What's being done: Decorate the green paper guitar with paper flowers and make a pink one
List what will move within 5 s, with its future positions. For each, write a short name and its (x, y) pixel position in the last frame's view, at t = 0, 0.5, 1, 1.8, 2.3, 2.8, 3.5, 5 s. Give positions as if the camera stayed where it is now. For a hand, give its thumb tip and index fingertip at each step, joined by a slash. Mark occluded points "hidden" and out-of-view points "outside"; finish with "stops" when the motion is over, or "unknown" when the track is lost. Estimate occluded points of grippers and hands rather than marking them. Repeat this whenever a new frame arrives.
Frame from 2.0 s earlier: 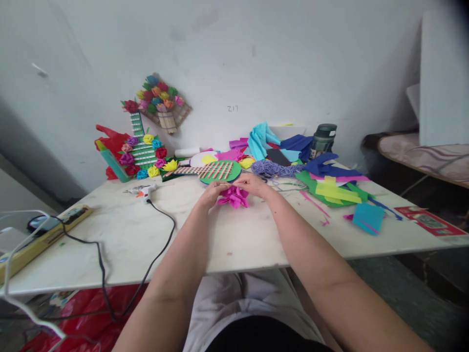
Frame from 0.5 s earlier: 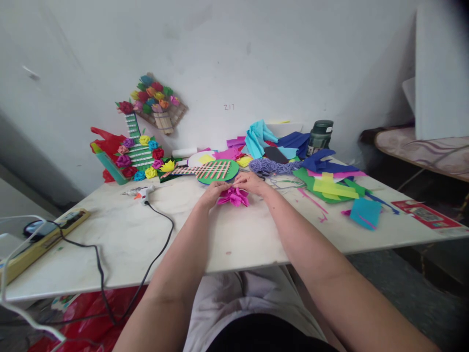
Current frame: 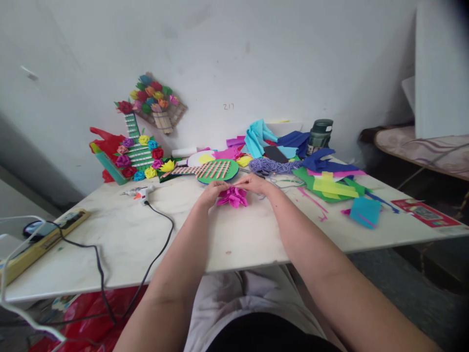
pink paper flower: (234, 198) (233, 194) (233, 194) (234, 196) (235, 195) (234, 193) (234, 194) (230, 185)
left hand: (231, 187)/(229, 190) (230, 187)/(229, 188) (230, 186)/(229, 188) (230, 188)/(230, 190) (231, 187)/(230, 190) (230, 182)/(228, 187) (231, 185)/(227, 189) (228, 181)/(226, 180)

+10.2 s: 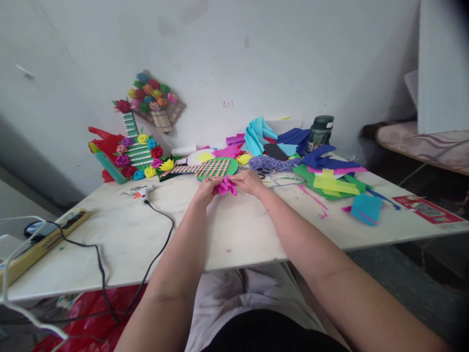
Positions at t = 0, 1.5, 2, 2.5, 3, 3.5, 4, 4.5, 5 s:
pink paper flower: (226, 186) (227, 186) (227, 186) (226, 185) (229, 186) (226, 182) (223, 179) (223, 177) (230, 176)
thin wooden stick: (232, 178) (233, 177) (234, 177) (235, 178) (236, 179) (237, 176) (237, 175) (238, 168) (237, 163)
left hand: (225, 179)/(224, 181) (228, 177)/(226, 182) (229, 177)/(224, 182) (226, 181)/(224, 183) (228, 183)/(227, 180) (227, 181)/(223, 179) (225, 179)/(221, 176) (223, 177)/(221, 169) (228, 178)/(227, 168)
right hand: (231, 180)/(227, 178) (231, 180)/(227, 179) (230, 179)/(229, 177) (230, 180)/(227, 176) (232, 180)/(229, 177) (235, 179)/(233, 176) (241, 177)/(239, 179) (242, 173)/(246, 179) (234, 171)/(239, 178)

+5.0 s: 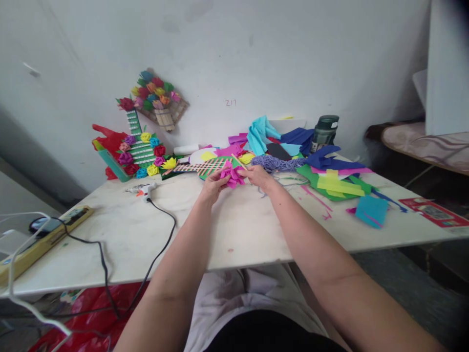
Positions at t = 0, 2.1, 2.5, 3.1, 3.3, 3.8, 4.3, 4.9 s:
pink paper flower: (232, 175) (237, 176) (236, 178) (236, 185) (235, 184) (230, 175) (233, 175) (234, 179)
left hand: (231, 177)/(229, 168) (228, 173)/(225, 177) unknown
right hand: (237, 170)/(241, 177) (239, 170)/(244, 176) (239, 172)/(247, 178) (236, 178)/(249, 181) (237, 175)/(245, 180) (242, 167)/(245, 171) (240, 175)/(239, 164) (242, 175)/(238, 166)

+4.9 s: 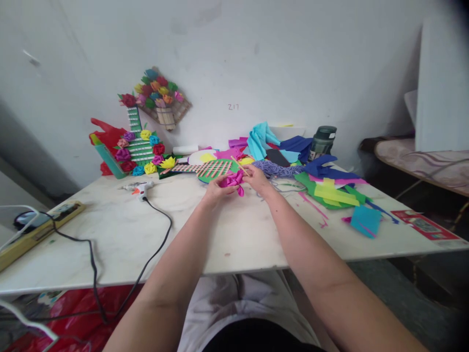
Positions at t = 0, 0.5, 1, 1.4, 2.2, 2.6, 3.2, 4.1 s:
pink paper flower: (233, 182) (235, 184) (233, 191) (235, 191) (233, 194) (233, 194) (233, 194) (231, 197)
thin wooden stick: (239, 165) (238, 166) (239, 173) (239, 173) (236, 176) (235, 174) (237, 178) (236, 180)
left hand: (238, 188)/(235, 175) (234, 182)/(234, 178) (234, 183)/(235, 181) (233, 182)/(232, 182) stops
right hand: (242, 178)/(238, 169) (242, 180)/(237, 170) (240, 184)/(233, 175) (240, 183)/(234, 175) (238, 186)/(232, 178) (239, 175)/(236, 179) (239, 181)/(232, 180) (236, 184)/(230, 182)

